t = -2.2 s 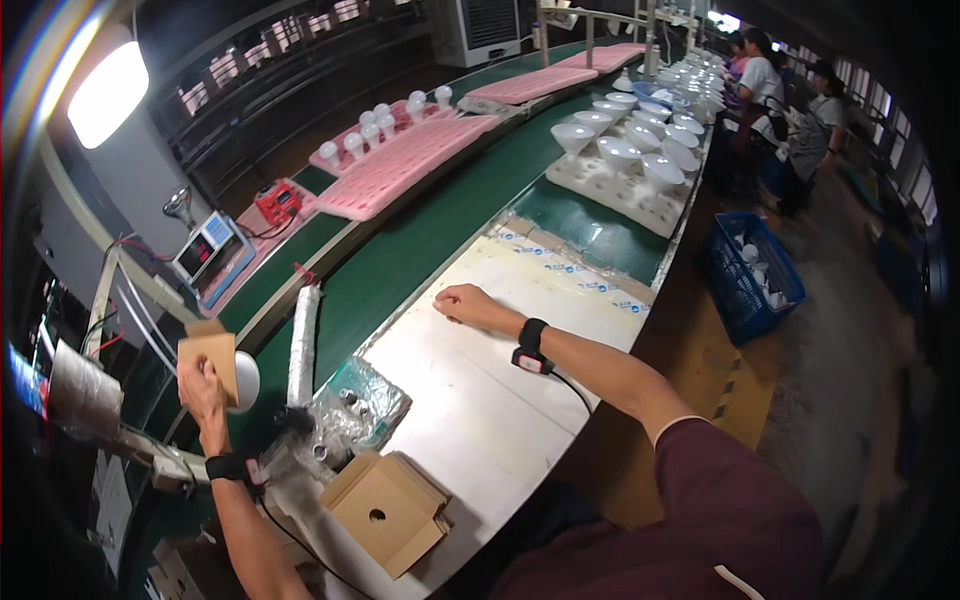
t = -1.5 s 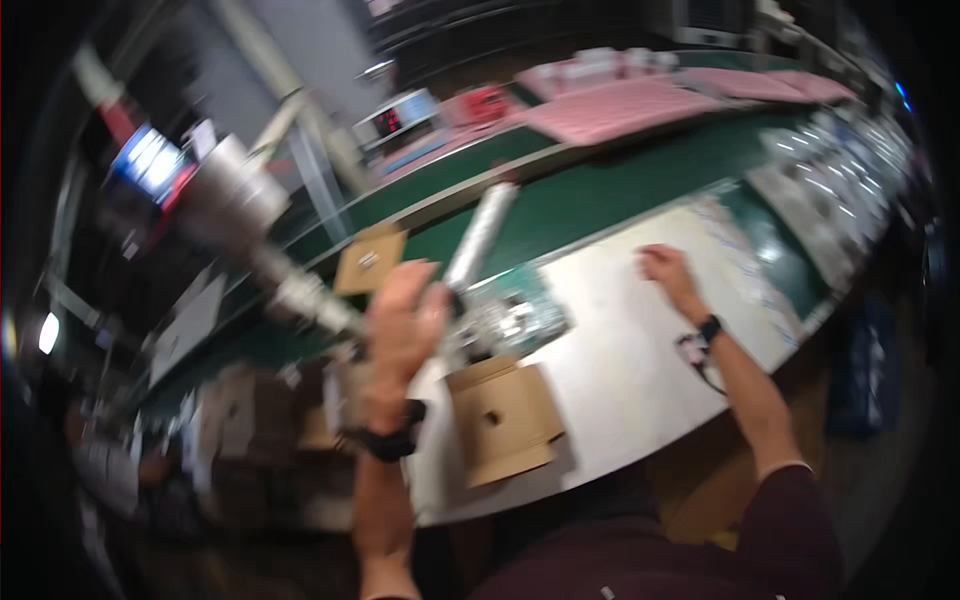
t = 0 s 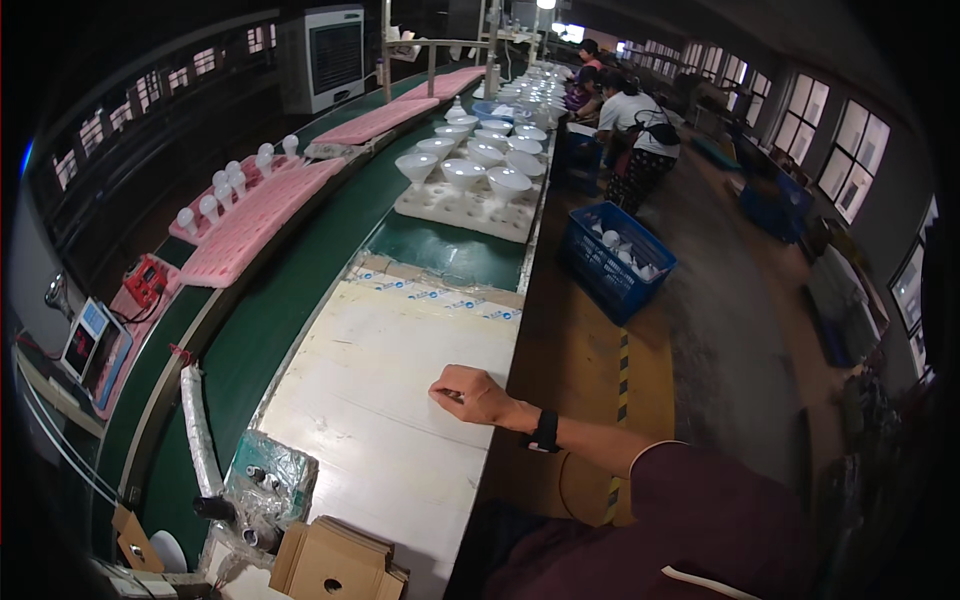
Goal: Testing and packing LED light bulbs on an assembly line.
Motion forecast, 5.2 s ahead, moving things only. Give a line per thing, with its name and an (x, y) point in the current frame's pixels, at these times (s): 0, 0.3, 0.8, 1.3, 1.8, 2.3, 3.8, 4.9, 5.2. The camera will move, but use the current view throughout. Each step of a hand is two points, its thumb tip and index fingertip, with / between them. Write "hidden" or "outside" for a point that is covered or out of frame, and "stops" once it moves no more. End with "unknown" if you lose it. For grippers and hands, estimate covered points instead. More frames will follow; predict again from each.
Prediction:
left hand: outside outside outside outside outside outside (348, 596)/(317, 584) outside outside
right hand: (436, 393)/(438, 392) (439, 392)/(443, 394) (436, 390)/(440, 391) (437, 392)/(441, 392) (436, 392)/(439, 391) (436, 392)/(439, 391) (359, 552)/(333, 535) (414, 448)/(410, 451) (419, 463)/(416, 461)

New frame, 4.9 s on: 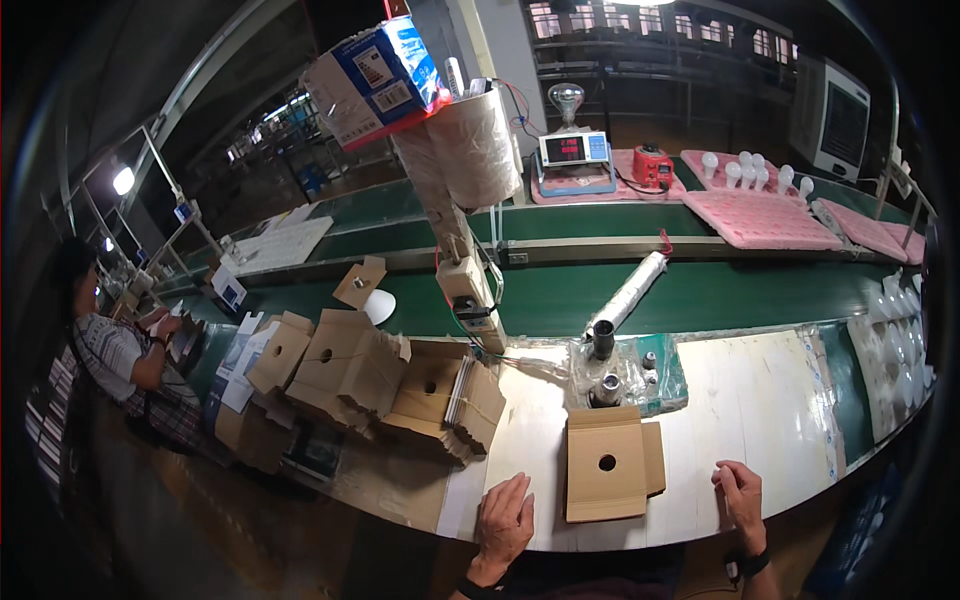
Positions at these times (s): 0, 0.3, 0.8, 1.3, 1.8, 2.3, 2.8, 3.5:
left hand: (529, 499)/(527, 480) (528, 502)/(529, 485) (530, 502)/(532, 486) (529, 495)/(526, 484) (522, 490)/(519, 478) (509, 489)/(512, 467) (535, 485)/(532, 467) (785, 482)/(795, 458)
right hand: (724, 470)/(717, 469) (715, 480)/(716, 477) (717, 478)/(717, 477) (707, 481)/(708, 478) (704, 478)/(703, 475) (715, 473)/(712, 473) (732, 456)/(726, 461) (762, 477)/(760, 466)

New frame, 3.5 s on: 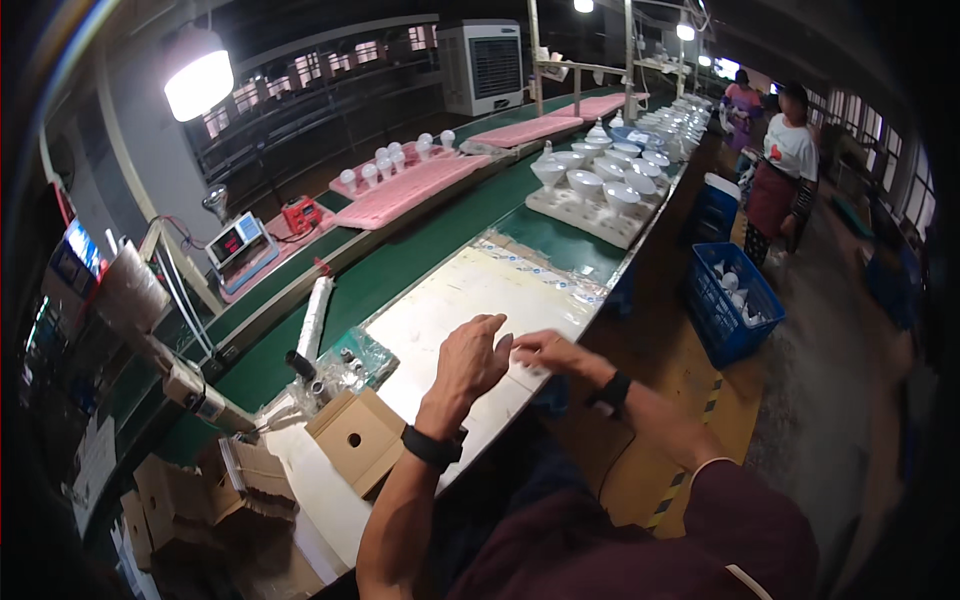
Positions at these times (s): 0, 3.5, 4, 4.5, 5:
white LED bulb: (546, 156) (327, 331) (325, 333) (341, 327) (276, 317)
cardboard insert with hole: hidden (337, 411) (254, 391) (278, 328) (245, 300)
left hand: (508, 342)/(503, 321) (380, 425)/(369, 432) (285, 437)/(300, 447) (284, 356)/(297, 350) (247, 312)/(242, 303)
right hand: (517, 356)/(511, 351) (328, 357)/(323, 320) (326, 360)/(322, 316) (354, 298)/(335, 314) (380, 278)/(375, 296)

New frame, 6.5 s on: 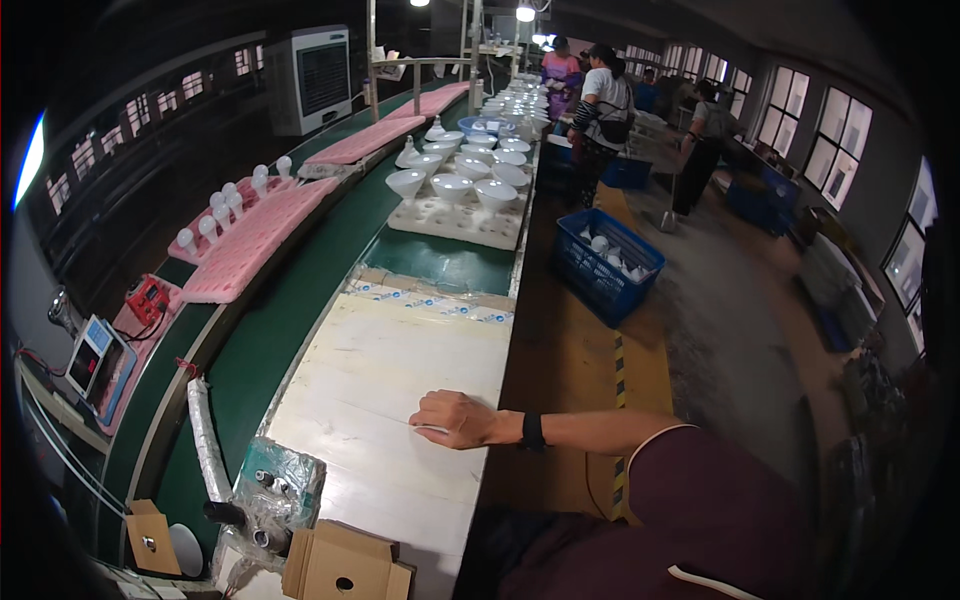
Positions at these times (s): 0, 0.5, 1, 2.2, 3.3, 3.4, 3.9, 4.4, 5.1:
right hand: (423, 432)/(419, 425) (423, 432)/(420, 425) (428, 433)/(420, 425) (421, 433)/(415, 425) (424, 403)/(416, 400) (422, 398)/(414, 395) stops

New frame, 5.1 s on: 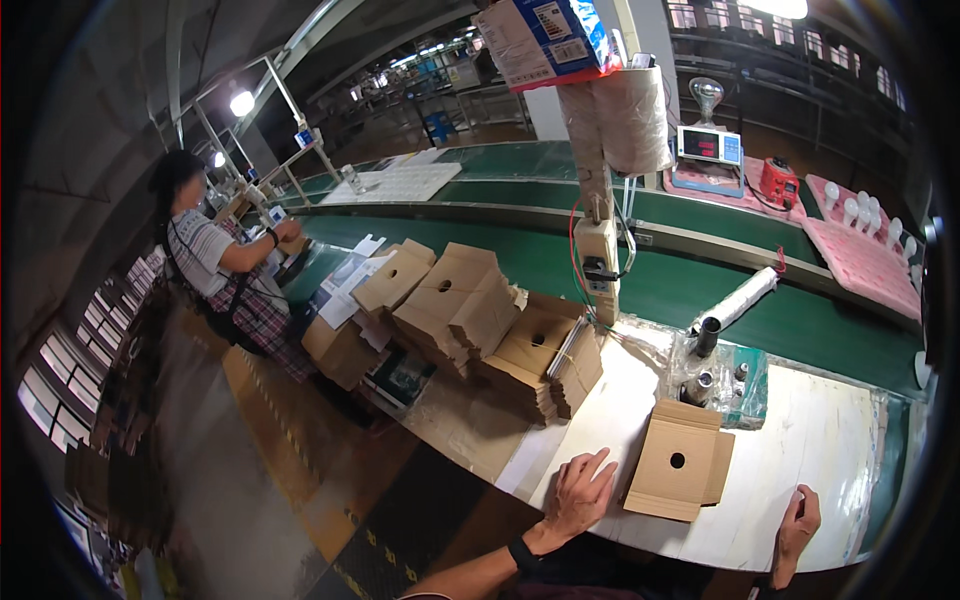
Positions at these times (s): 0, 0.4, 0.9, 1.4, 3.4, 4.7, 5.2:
white LED bulb: hidden hidden hidden hidden (851, 378) (741, 340) (732, 339)
right hand: (800, 497)/(802, 489) (800, 496)/(802, 490) (800, 495)/(802, 489) (792, 496)/(796, 488) (861, 392)/(869, 360) (731, 365)/(755, 314) (724, 364)/(742, 312)

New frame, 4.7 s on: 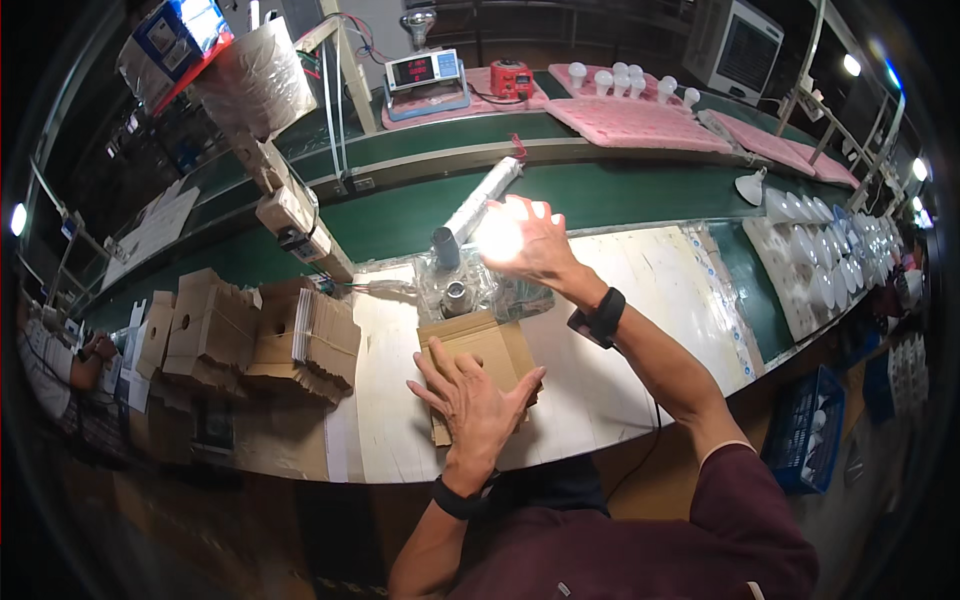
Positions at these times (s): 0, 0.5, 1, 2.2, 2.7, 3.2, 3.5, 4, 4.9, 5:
white LED bulb: (499, 235) (490, 238) (517, 237) (373, 231) (361, 233) (349, 235) stops
cardboard insert with hole: (480, 367) (467, 366) (390, 306) (348, 208) (333, 202) stops
white LED bulb: (750, 187) (750, 187) (750, 187) (726, 185) (698, 170) (662, 306) (625, 329) (557, 250) (488, 241) (489, 242)
cardboard insert with hole: hidden hidden hidden hidden hidden (410, 434) (410, 434) (410, 434) (326, 405) (328, 396)
left hand: (533, 374)/(469, 365) (503, 390)/(489, 382) (354, 313)/(367, 317) (342, 200)/(340, 189) (479, 178)/(478, 146) (601, 328)/(592, 294) (601, 358)/(581, 321) (432, 298)/(443, 271) (330, 444)/(334, 438) (324, 435)/(335, 429)
right hand: (486, 263)/(494, 206) (479, 266)/(478, 209) (506, 232)/(512, 188) (726, 182)/(749, 181) (696, 168)/(703, 161) (622, 323)/(624, 271) (658, 313)/(605, 287) (550, 268)/(572, 210) (491, 263)/(491, 205) (491, 261)/(493, 203)

